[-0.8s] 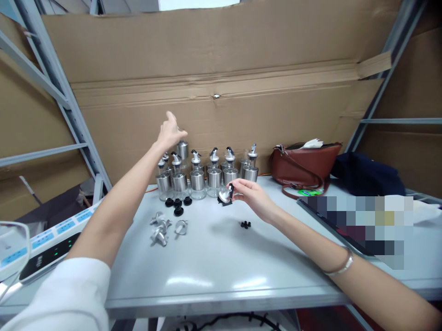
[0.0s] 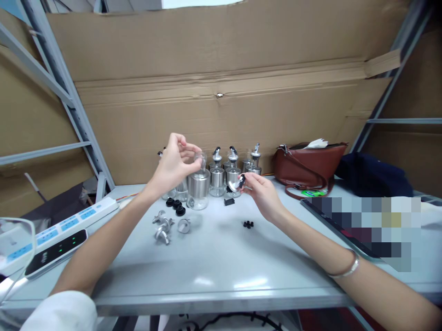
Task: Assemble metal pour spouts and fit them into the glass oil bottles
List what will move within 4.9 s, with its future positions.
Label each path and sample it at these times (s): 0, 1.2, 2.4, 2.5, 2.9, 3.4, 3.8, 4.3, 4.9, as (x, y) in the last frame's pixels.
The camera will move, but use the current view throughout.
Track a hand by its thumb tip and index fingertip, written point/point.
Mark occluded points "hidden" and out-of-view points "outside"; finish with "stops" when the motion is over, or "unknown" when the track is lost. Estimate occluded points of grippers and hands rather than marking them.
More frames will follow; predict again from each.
glass oil bottle with steel sleeve: (199, 185) (216, 214) (212, 220) (213, 220) (212, 226) stops
assembled pour spout with black lever: (235, 184) (219, 171) (217, 179) (217, 180) (216, 185) (216, 185) (214, 186) (218, 188) (219, 188)
left hand: (202, 161)/(184, 147) (220, 193)/(223, 170) (219, 174)/(221, 202) (222, 177)/(220, 202) (213, 187)/(222, 209) (215, 190)/(220, 202) (208, 191)/(222, 201) (211, 196)/(221, 203) (211, 194)/(232, 203)
right hand: (244, 172)/(240, 181) (215, 154)/(219, 166) unknown

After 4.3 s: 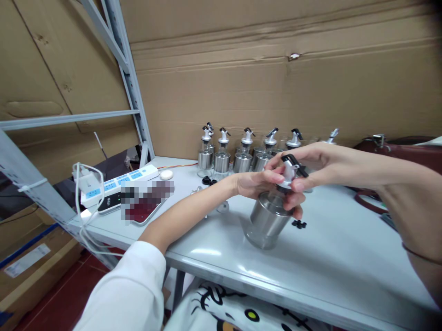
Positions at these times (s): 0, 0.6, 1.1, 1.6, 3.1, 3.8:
glass oil bottle with steel sleeve: (269, 218) (272, 217) (275, 217) (273, 213) (277, 207) (244, 173)
assembled pour spout with black lever: (289, 173) (293, 174) (297, 174) (295, 172) (300, 167) (251, 142)
left hand: (277, 181)/(285, 192) (282, 178)/(304, 195) (298, 162)/(307, 196) (298, 165)/(291, 195) (300, 160)/(306, 186) (254, 159)/(246, 154)
right hand: (287, 189)/(267, 177) (302, 183)/(276, 163) (307, 166)/(297, 166) (301, 167)/(287, 158) (305, 167)/(290, 156) (271, 188)/(257, 175)

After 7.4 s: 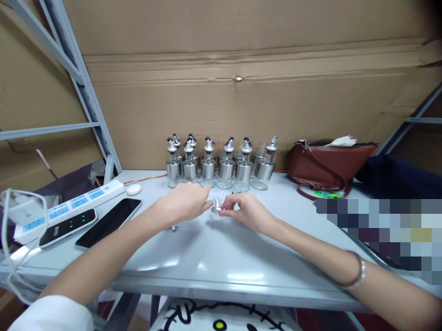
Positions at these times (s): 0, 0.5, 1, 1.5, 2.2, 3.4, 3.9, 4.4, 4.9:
metal pour spout body: (216, 207) (225, 205) (230, 218) (234, 226) (233, 225) (232, 223) (232, 224) (234, 227) (233, 203)
tiny black plug: hidden hidden hidden (253, 218) (239, 211) (235, 209) hidden hidden hidden
left hand: (214, 202)/(204, 201) (232, 221)/(218, 210) (238, 235)/(219, 229) (240, 246)/(222, 231) (239, 248)/(222, 233) (241, 242)/(224, 227) (240, 245)/(222, 229) (239, 247)/(223, 228) (190, 190)/(194, 189)
right hand: (219, 213)/(222, 214) (226, 211)/(230, 213) (238, 205)/(234, 208) (251, 216)/(252, 220) (242, 209)/(241, 214) (236, 214)/(239, 211) (238, 214)/(226, 214) (239, 217)/(232, 219) (237, 201)/(235, 200)

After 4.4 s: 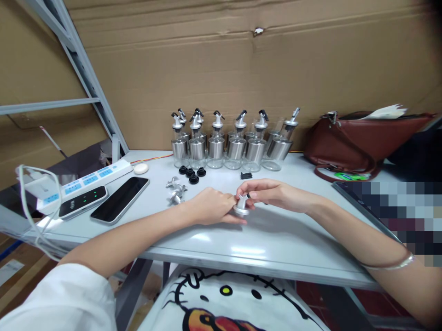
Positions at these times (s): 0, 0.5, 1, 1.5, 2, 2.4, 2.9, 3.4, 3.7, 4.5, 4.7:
metal pour spout body: (242, 206) (242, 182) (240, 186) (240, 177) (239, 179) (237, 183) (240, 184) (239, 186) (234, 183) (237, 193) (237, 193)
black ribbed rubber stopper: hidden hidden (192, 178) (226, 175) (229, 179) (229, 181) (238, 188) (239, 190) (233, 188) (238, 198) (237, 198)
left hand: (246, 225)/(230, 207) (196, 169)/(201, 168) (188, 175)/(189, 179) (220, 177)/(217, 177) (223, 181)/(222, 179) (226, 184)/(223, 182) (231, 187)/(225, 182) (236, 196)/(236, 183) (235, 194)/(234, 183) (234, 206)/(233, 189) (232, 206)/(229, 194)
right hand: (249, 197)/(240, 198) (247, 181)/(244, 179) (244, 184)/(242, 183) (244, 183)/(251, 180) (245, 184)/(250, 189) (242, 188)/(248, 192) (244, 184)/(240, 184) (241, 187)/(237, 186) (240, 189)/(235, 180) (244, 203)/(242, 197) (244, 203)/(247, 199)

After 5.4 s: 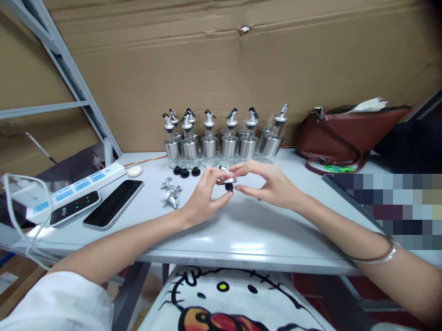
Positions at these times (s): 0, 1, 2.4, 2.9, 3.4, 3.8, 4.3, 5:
metal pour spout body: (230, 178) (230, 192) stops
black ribbed rubber stopper: (229, 187) (230, 201) stops
black flip lever: hidden (243, 185) (232, 182) (232, 182) (232, 181) (232, 176) (232, 183) (232, 181)
left hand: (230, 193)/(231, 181) (231, 207)/(230, 176) (231, 208)/(230, 171) stops
right hand: (238, 186)/(233, 180) (250, 183)/(247, 185) (238, 189)/(242, 190) (239, 188)/(235, 186) (240, 182)/(241, 185) (238, 180)/(239, 183) (241, 188)/(242, 190) (238, 185)/(241, 187)

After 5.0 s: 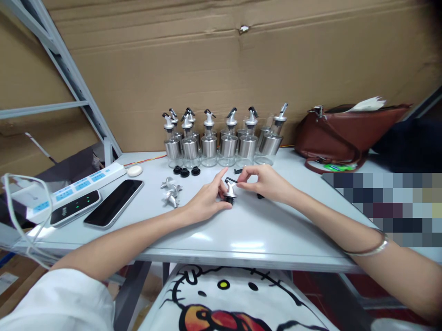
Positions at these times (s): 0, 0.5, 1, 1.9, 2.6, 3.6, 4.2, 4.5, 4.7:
metal pour spout body: (230, 190) (230, 188) (232, 189) (243, 205) (248, 209) (241, 201) (237, 192) (234, 191) (233, 190)
black ribbed rubber stopper: (230, 200) (229, 197) (230, 197) (237, 212) (241, 214) (236, 208) (233, 200) (229, 198) (227, 196)
black flip lever: (231, 180) (231, 179) (235, 179) (254, 198) (259, 203) (246, 190) (241, 181) (238, 181) (236, 179)
left hand: (231, 207)/(229, 167) (231, 204)/(226, 165) (231, 203)/(234, 174) (239, 217)/(253, 188) (241, 219)/(258, 193) (238, 214)/(248, 182) (236, 205)/(242, 173) (229, 203)/(240, 177) (227, 201)/(238, 177)
right hand: (237, 183)/(241, 186) (237, 184)/(242, 186) (238, 184)/(240, 184) (260, 205)/(238, 200) (266, 210)/(246, 206) (250, 200)/(236, 197) (248, 190)/(232, 187) (243, 193)/(228, 187) (241, 193)/(228, 190)

